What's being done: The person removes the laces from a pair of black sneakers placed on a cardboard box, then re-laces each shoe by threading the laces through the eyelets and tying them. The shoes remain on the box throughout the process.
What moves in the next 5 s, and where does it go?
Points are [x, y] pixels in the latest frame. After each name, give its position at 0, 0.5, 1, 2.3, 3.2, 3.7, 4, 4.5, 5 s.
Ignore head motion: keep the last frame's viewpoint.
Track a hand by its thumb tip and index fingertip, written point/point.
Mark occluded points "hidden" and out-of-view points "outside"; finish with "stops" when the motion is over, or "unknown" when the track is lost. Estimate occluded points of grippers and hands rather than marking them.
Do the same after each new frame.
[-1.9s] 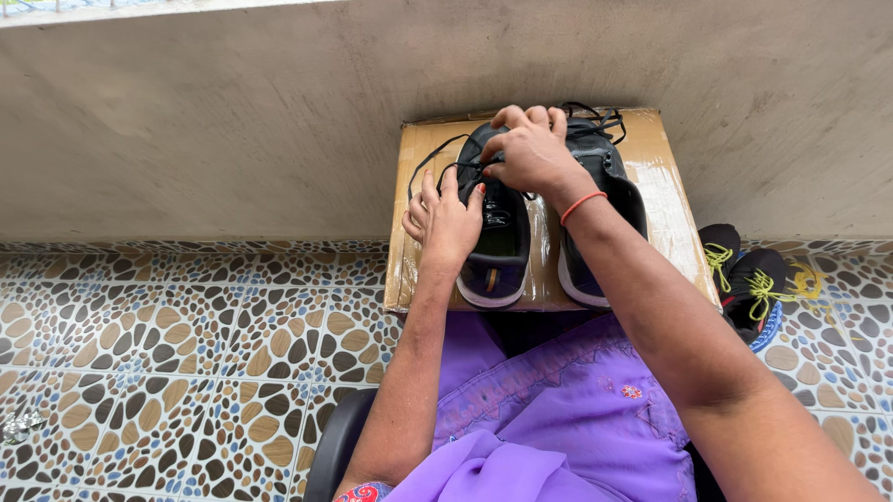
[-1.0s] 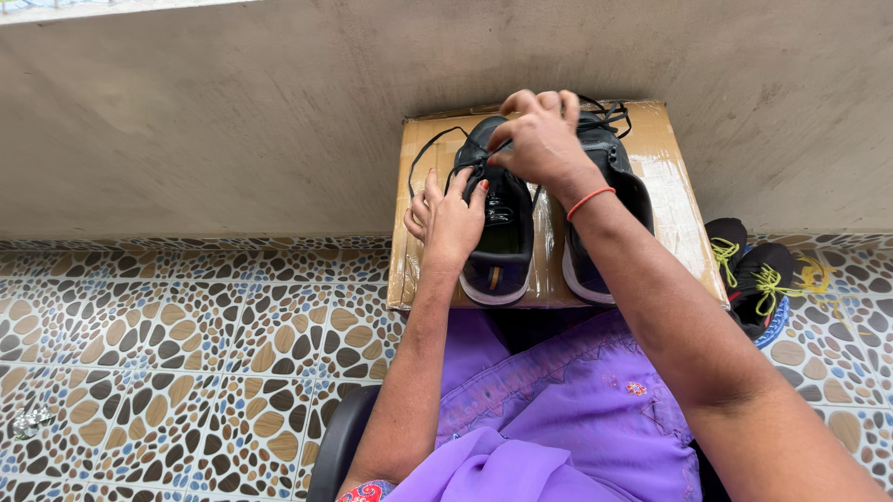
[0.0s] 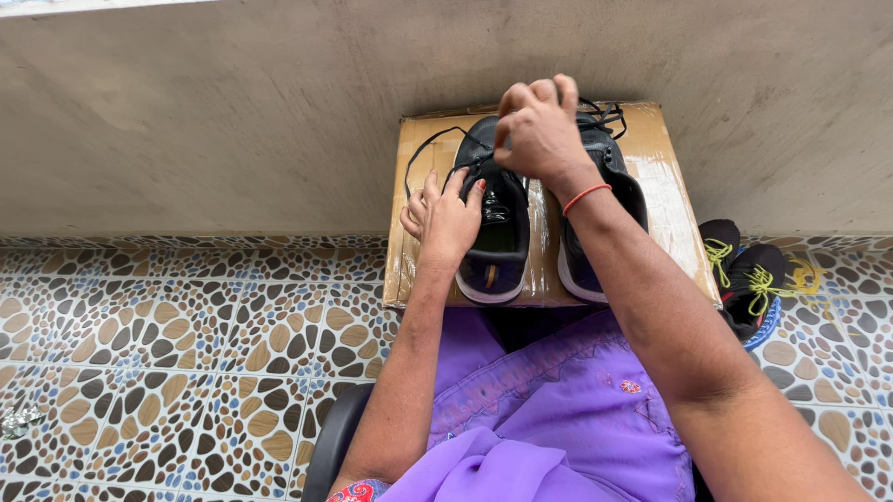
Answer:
black shoelace: [479, 159] [492, 153] [490, 152] [512, 156] [508, 160] [509, 159] [505, 160] [505, 161] [499, 155]
left hand: [481, 188]/[465, 173] [480, 187]/[464, 175] [481, 187]/[467, 173] [498, 162]/[505, 153] [495, 158]/[502, 149] [497, 155]/[500, 150] [492, 154]/[498, 140] stops
right hand: [501, 156]/[503, 152] [544, 124]/[550, 109] [516, 133]/[524, 130] [520, 212]/[510, 181] stops

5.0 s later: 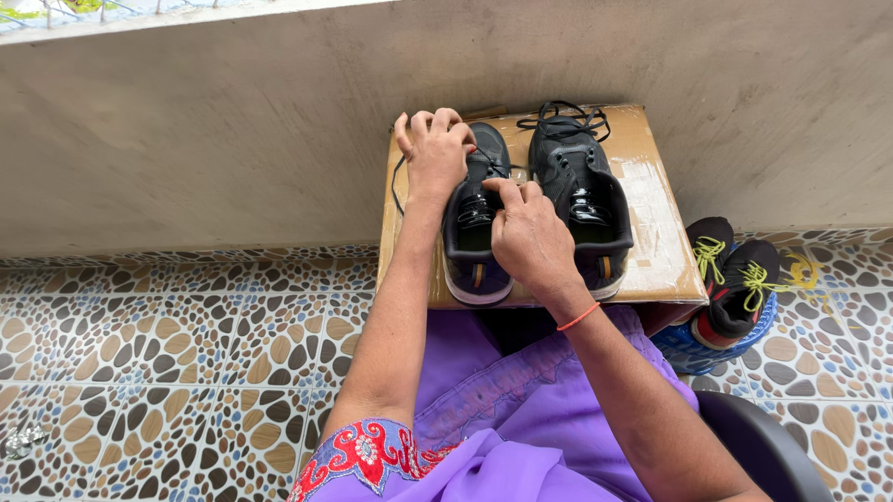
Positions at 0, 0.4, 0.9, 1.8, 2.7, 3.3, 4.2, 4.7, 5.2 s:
black shoelace: [484, 156] [486, 157] [487, 157] [474, 151] [437, 138] [437, 143] [440, 138] [441, 141] [443, 147]
left hand: [480, 152]/[479, 145] [479, 151]/[481, 143] [479, 150]/[477, 146] [472, 143]/[473, 135] [468, 184]/[454, 167] [460, 204]/[447, 180] [460, 201]/[442, 169] [461, 202]/[444, 170] [461, 203]/[445, 176]
right hand: [502, 212]/[490, 182] [500, 210]/[489, 182] [504, 210]/[492, 180] [502, 211]/[490, 181] [490, 138]/[456, 132] [471, 160]/[464, 150] [472, 154]/[472, 152] [470, 165]/[466, 158] [468, 163]/[466, 155]

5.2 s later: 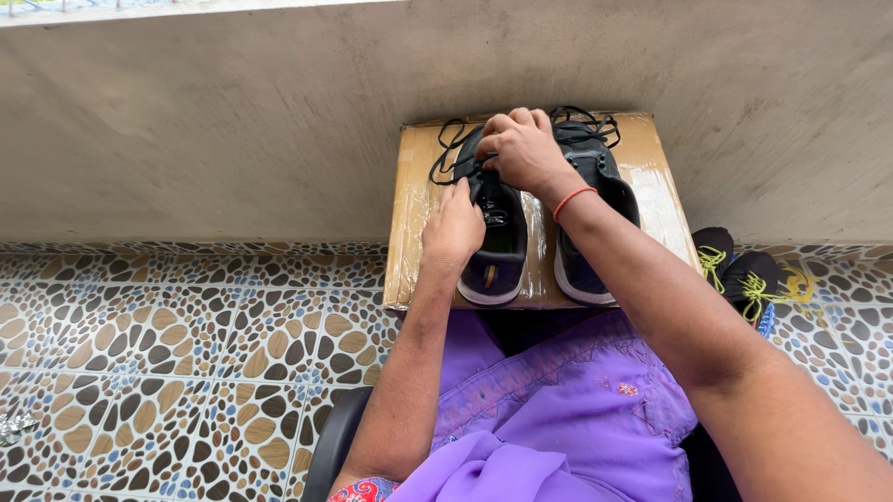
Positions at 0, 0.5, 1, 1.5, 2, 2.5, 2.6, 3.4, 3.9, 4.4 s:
black shoelace: [460, 151] [467, 157] [476, 158] [481, 157] [483, 155] [483, 155] [481, 156] [504, 153] [529, 143] [570, 162]
left hand: [476, 207]/[460, 179] [479, 202]/[462, 179] [479, 200]/[461, 180] [478, 200]/[460, 179] [478, 200]/[460, 179] [479, 200]/[458, 175] [479, 200]/[457, 175] [491, 192]/[458, 171] [526, 177]/[561, 194] [576, 283]/[574, 316]
right hand: [485, 168]/[483, 159] [492, 162]/[486, 146] [511, 148]/[520, 132] [518, 141]/[520, 129] [514, 144]/[517, 131] [520, 132]/[519, 126] [504, 153]/[497, 136] [524, 103]/[527, 95] [561, 194]/[551, 192] [594, 302]/[596, 293]

